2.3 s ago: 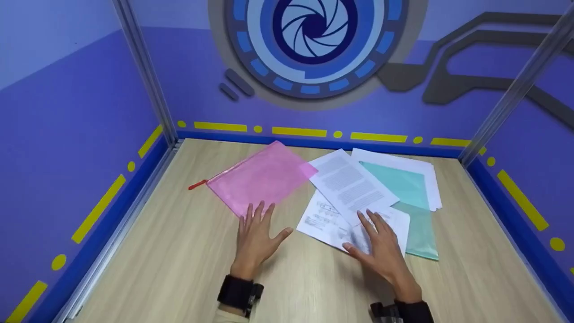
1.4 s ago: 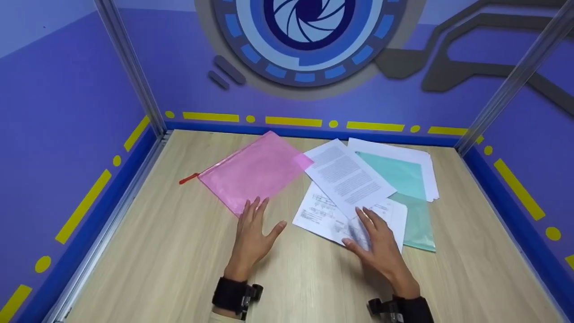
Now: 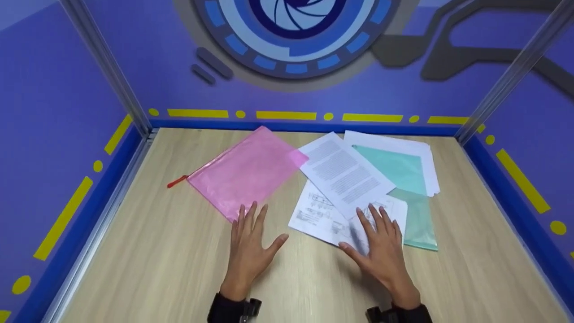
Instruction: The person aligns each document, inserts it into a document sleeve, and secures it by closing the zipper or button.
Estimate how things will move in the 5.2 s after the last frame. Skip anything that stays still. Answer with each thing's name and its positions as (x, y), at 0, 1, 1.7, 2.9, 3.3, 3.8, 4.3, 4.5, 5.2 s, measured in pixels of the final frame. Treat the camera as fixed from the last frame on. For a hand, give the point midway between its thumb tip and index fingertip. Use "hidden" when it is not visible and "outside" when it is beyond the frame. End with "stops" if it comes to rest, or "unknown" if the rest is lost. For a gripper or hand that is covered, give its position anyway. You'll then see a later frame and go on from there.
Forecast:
pink zippered document sleeve: (247, 172) (247, 173) (255, 193) (254, 201) (244, 182) (307, 190) (327, 196) (324, 198) (318, 200)
left hand: (279, 223) (268, 226) (246, 229) (217, 224) (220, 216) (273, 214) (285, 228) (286, 233) (290, 230)
right hand: (352, 229) (353, 227) (351, 230) (358, 225) (365, 222) (327, 215) (278, 236) (283, 239) (287, 240)

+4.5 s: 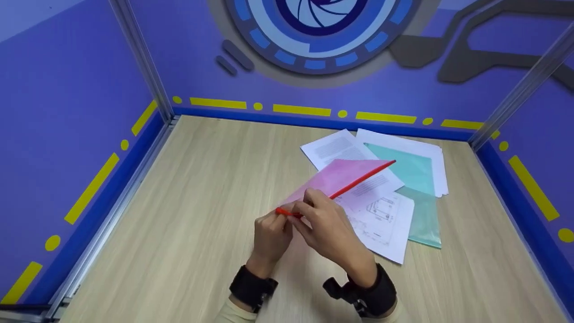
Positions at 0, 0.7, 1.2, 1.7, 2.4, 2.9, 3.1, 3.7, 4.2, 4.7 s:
pink zippered document sleeve: (334, 187) (328, 188) (328, 189) (325, 191) (321, 190) (332, 188) (336, 191) (344, 196) (349, 201) (350, 202)
right hand: (293, 220) (297, 220) (300, 218) (302, 218) (303, 216) stops

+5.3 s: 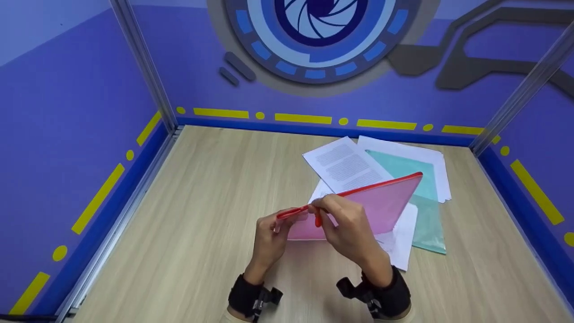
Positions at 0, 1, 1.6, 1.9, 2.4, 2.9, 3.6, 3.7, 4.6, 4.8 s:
pink zippered document sleeve: (352, 208) (346, 210) (346, 210) (346, 209) (343, 209) (344, 210) (341, 210) stops
right hand: (315, 213) (323, 208) (322, 211) (325, 206) (328, 205) (330, 203) (336, 199) (333, 202) (343, 193) (342, 193)

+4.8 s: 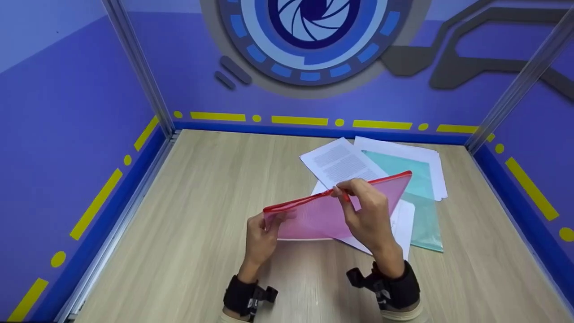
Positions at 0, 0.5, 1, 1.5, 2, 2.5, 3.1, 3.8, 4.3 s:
pink zippered document sleeve: (335, 211) (332, 210) (332, 211) (330, 209) (327, 209) (325, 209) (320, 207) (318, 207) (313, 206)
left hand: (290, 215) (288, 214) (288, 214) (285, 213) (281, 211) (279, 210) (274, 208) (271, 208) (267, 206)
right hand: (338, 193) (345, 190) (348, 189) (351, 187) (356, 184) (355, 186) (361, 184) (359, 185) (371, 180)

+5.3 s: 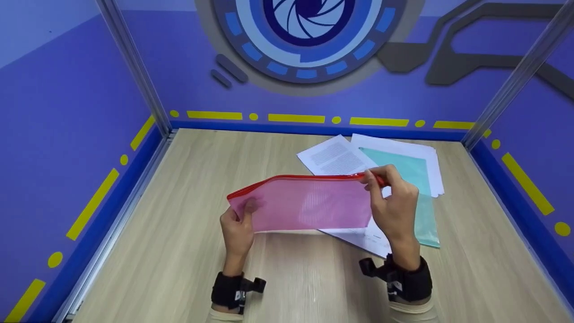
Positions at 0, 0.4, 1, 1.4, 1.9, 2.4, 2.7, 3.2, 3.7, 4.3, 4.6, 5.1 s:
pink zippered document sleeve: (306, 204) (303, 202) (296, 201) (300, 204) (293, 196) (267, 205) (259, 217) (258, 212) (256, 208) (256, 216) stops
left hand: (259, 204) (255, 203) (245, 202) (247, 201) (280, 215) (300, 233) (295, 223) (286, 212) (286, 210) (292, 206) stops
right hand: (369, 177) (371, 176) (386, 172) (395, 167) (321, 176) (296, 199) (290, 214) (291, 217) (289, 215) (288, 219) (290, 222) (305, 212)

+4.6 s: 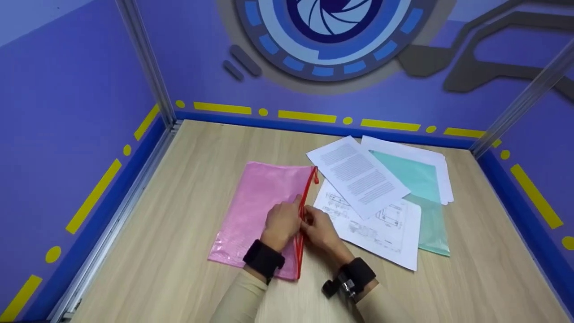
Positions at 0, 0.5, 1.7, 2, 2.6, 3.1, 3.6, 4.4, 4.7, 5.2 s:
pink zippered document sleeve: (265, 217) (265, 216) (252, 216) (251, 216) (252, 216) (253, 217) (254, 218) stops
white printed text document: (358, 176) (358, 176) (360, 174) (364, 173) (360, 172) (344, 175) (359, 214) (360, 206) (350, 215) (348, 217)
left hand: (303, 209) (303, 208) (292, 209) (290, 209) (290, 210) (291, 211) (290, 210) (290, 201) stops
right hand: (302, 224) (316, 214) (345, 183) (349, 180) (361, 175) (370, 169) (384, 215) (387, 210) (375, 215) (373, 218)

